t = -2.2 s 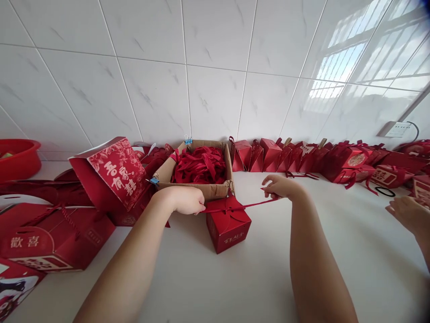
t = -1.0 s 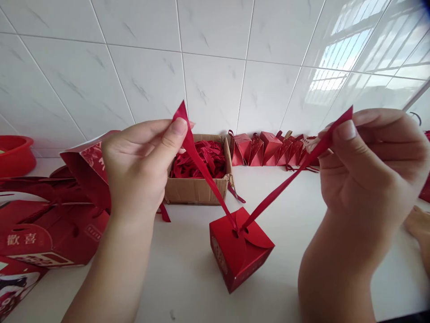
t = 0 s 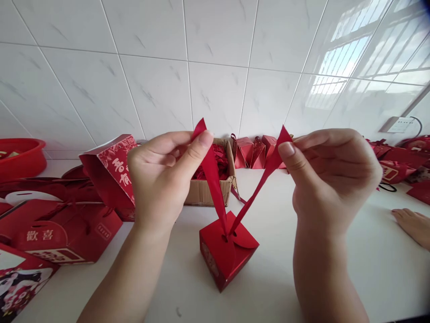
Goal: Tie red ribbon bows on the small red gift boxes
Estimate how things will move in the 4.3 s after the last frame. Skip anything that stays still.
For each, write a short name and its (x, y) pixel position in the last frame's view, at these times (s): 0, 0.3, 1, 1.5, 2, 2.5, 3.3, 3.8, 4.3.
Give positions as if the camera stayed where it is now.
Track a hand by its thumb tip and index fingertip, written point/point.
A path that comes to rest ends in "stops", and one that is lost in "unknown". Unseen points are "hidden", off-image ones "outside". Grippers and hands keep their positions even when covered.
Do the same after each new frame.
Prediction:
small red gift box: (228, 250) (229, 250) (237, 228) (238, 230) (238, 232) (239, 232) (233, 231) (233, 230) (236, 233)
red satin ribbon: (228, 230) (229, 228) (236, 211) (238, 217) (238, 217) (238, 219) (235, 216) (240, 217) (241, 209)
left hand: (209, 136)/(212, 139) (202, 132)/(204, 133) (199, 141)/(194, 143) (214, 192)/(210, 185) (230, 208)/(220, 211) (226, 212)/(216, 218) (225, 209)/(219, 214) (224, 209)/(218, 214) (247, 213)/(240, 214)
right hand: (284, 147)/(303, 151) (286, 143)/(303, 148) (285, 141)/(294, 142) (268, 162)/(266, 160) (246, 229)/(247, 221) (245, 221)/(253, 221) (246, 221)/(252, 224) (259, 231)/(260, 222) (261, 206)/(265, 206)

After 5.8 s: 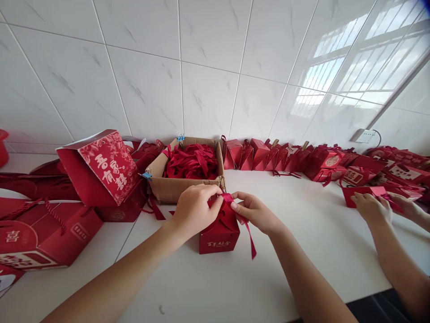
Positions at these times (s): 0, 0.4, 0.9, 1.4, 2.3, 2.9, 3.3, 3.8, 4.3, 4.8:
small red gift box: (219, 232) (218, 234) (217, 231) (220, 232) (221, 234) (218, 240) (216, 240) (220, 241) (218, 245) (216, 244)
red satin ribbon: (228, 201) (227, 205) (222, 209) (224, 212) (219, 208) (218, 214) (222, 209) (223, 210) (217, 216) (214, 216)
left hand: (220, 196)/(221, 199) (220, 196)/(220, 202) (213, 205)/(201, 205) (218, 207)/(202, 216) (221, 199)/(207, 211) (227, 202)/(220, 215) (227, 182)/(230, 195) (221, 206)/(216, 213) (215, 217)/(208, 220) (215, 220)/(216, 211)
right hand: (231, 206)/(228, 207) (222, 211)/(221, 210) (224, 212)/(220, 213) (229, 215)/(225, 218) (223, 211)/(220, 217) (222, 219)/(213, 226) (218, 216)/(221, 231) (221, 214)/(224, 214) (221, 218)/(222, 216) (220, 221)/(218, 220)

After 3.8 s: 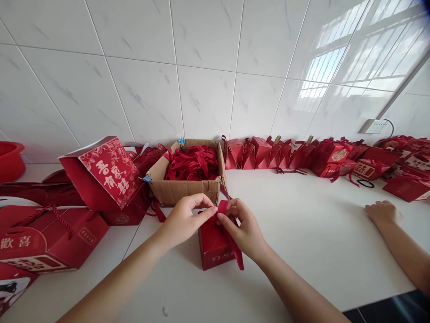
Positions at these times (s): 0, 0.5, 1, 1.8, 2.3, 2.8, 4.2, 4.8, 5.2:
small red gift box: (219, 242) (217, 246) (216, 245) (215, 246) (217, 251) (217, 242) (220, 230) stops
red satin ribbon: (222, 210) (216, 217) (213, 217) (211, 218) (216, 221) (224, 215) (224, 208) (224, 206) (221, 209)
left hand: (219, 206)/(215, 213) (214, 217)/(207, 221) (214, 221)/(215, 212) (213, 221)/(215, 220) (214, 222)/(216, 226) (221, 206)/(218, 202) (222, 201)/(224, 204) (223, 201)/(221, 198) (219, 199)/(219, 195)
right hand: (220, 214)/(223, 214) (219, 219)/(221, 216) (219, 222)/(217, 221) (217, 229)/(214, 225) (220, 228)/(218, 240) (225, 211)/(218, 220) (236, 203)/(231, 200) (234, 197)/(232, 197) (237, 205)/(215, 211)

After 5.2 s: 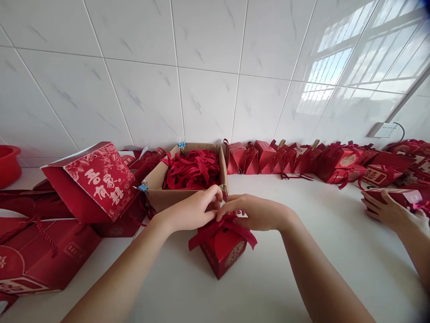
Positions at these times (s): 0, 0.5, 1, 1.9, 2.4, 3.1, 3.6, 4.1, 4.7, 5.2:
red satin ribbon: (224, 223) (222, 230) (223, 232) (223, 232) (223, 234) (231, 226) (229, 226) (228, 223) (231, 223) (233, 223)
left hand: (221, 212)/(222, 207) (219, 208)/(224, 214) (220, 222)/(219, 221) (224, 224)/(224, 224) (228, 222)/(224, 225) (238, 216)/(224, 221) (235, 227)/(223, 222) (234, 215)/(219, 216) (238, 223)/(220, 213) (238, 223)/(220, 216)
right hand: (242, 219)/(218, 226) (248, 221)/(216, 239) (248, 220)/(215, 241) (249, 223)/(221, 242) (246, 225)/(221, 240) (244, 221)/(236, 219) (237, 214)/(232, 215) (239, 216)/(235, 216) (241, 215)/(241, 210) (244, 214)/(240, 209)

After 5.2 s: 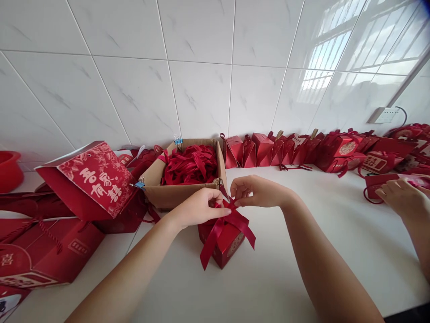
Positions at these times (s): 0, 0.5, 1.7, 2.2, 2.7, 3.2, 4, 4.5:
right hand: (238, 205)/(235, 201) (228, 213)/(223, 213) (230, 212)/(225, 214) (235, 207)/(233, 208) (238, 208)/(231, 211) (223, 215)/(224, 218) (234, 211)/(245, 211) (232, 207)/(245, 211)

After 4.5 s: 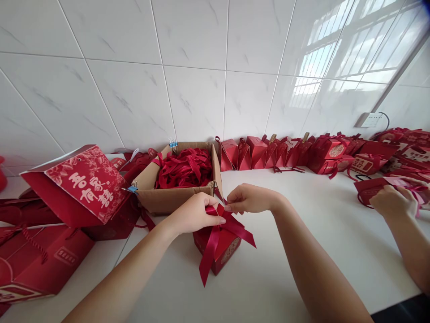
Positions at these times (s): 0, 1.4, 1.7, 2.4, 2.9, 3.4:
left hand: (228, 221)/(208, 216) (220, 207)/(207, 220) (218, 212)/(206, 223) (217, 213)/(205, 222) (215, 214)/(200, 221) (218, 215)/(199, 218)
right hand: (226, 210)/(239, 214) (235, 195)/(238, 201) (229, 199)/(226, 201) (219, 224)/(221, 225) (221, 225)/(221, 225) (228, 206)/(224, 208)

